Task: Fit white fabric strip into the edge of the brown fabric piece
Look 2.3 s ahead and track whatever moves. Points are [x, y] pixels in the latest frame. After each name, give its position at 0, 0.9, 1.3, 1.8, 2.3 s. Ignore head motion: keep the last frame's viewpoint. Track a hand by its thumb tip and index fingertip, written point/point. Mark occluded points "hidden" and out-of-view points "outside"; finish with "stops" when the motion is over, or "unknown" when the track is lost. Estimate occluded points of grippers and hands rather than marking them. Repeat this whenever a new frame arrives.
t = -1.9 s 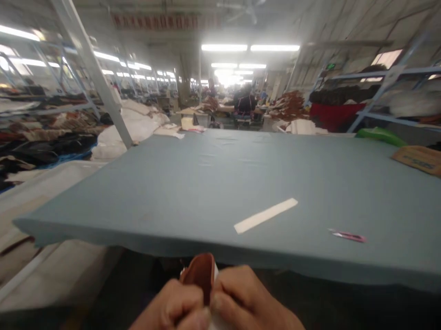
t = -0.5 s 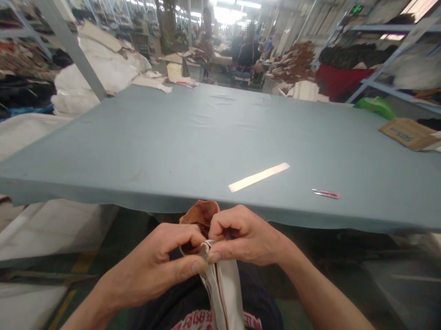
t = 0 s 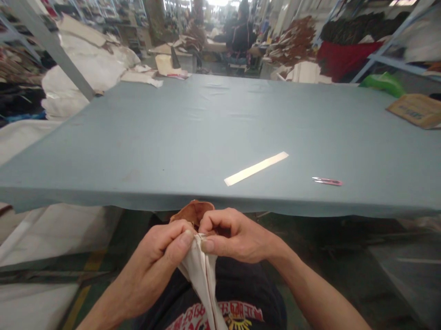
brown and white sewn fabric piece: [200, 257] [207, 276] [183, 262] [175, 248] [196, 239]
left hand: [192, 231]/[182, 263] [207, 243]/[197, 268] [172, 228]/[168, 262] [168, 220]/[173, 242] [196, 211]/[196, 224]
right hand: [195, 257]/[211, 248] [192, 230]/[221, 247] [170, 229]/[178, 218] [188, 240]/[187, 248] [205, 249]/[205, 240]

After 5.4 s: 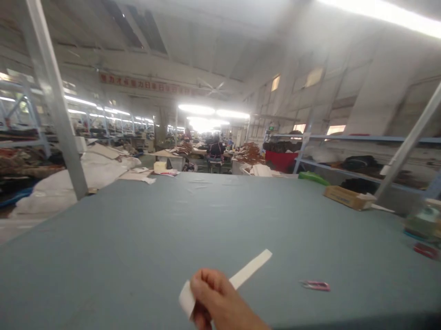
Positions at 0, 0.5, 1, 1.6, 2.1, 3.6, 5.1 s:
white fabric strip: [187, 299] outside outside outside outside outside outside

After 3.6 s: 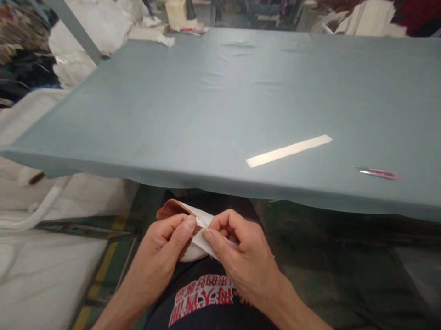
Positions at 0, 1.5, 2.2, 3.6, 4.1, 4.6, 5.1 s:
brown and white sewn fabric piece: [185, 229] [182, 225] [186, 215] [191, 265] [192, 259] [198, 261] [194, 259]
white fabric strip: [207, 238] [205, 231] [212, 228] [210, 284] [204, 281] [215, 276] [212, 283]
left hand: [197, 218]/[192, 247] [196, 233]/[198, 242] [197, 230]/[207, 236] [175, 256]/[185, 263] [181, 249]/[200, 253] [189, 249]/[204, 248] [187, 255]/[190, 267]
right hand: [205, 228]/[211, 239] [198, 222]/[205, 232] [206, 218]/[213, 226] [187, 254]/[204, 254] [192, 256]/[203, 255] [215, 249]/[211, 251] [217, 252]/[209, 261]

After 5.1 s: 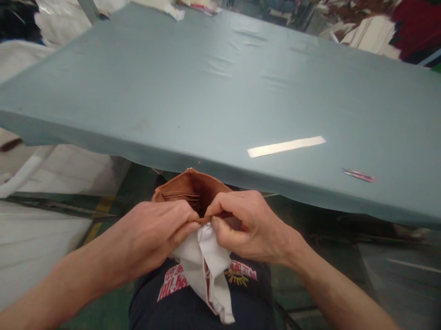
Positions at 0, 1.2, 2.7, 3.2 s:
brown and white sewn fabric piece: [196, 229] [179, 244] [176, 205] [168, 227]
white fabric strip: [214, 249] [202, 250] [188, 202] [186, 239]
left hand: [190, 225]/[190, 238] [171, 220]/[170, 231] [180, 184]/[174, 211] [178, 204]/[158, 233]
right hand: [220, 223]/[212, 230] [184, 216]/[210, 226] [195, 210]/[192, 209] [244, 219]/[232, 210]

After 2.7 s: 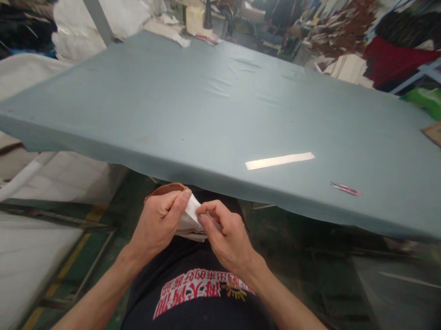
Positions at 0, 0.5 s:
brown and white sewn fabric piece: [183, 213] [180, 231]
white fabric strip: [194, 210] [196, 243]
left hand: [190, 192]/[182, 218] [190, 211]/[170, 237]
right hand: [201, 218]/[197, 217] [248, 226]/[236, 218]

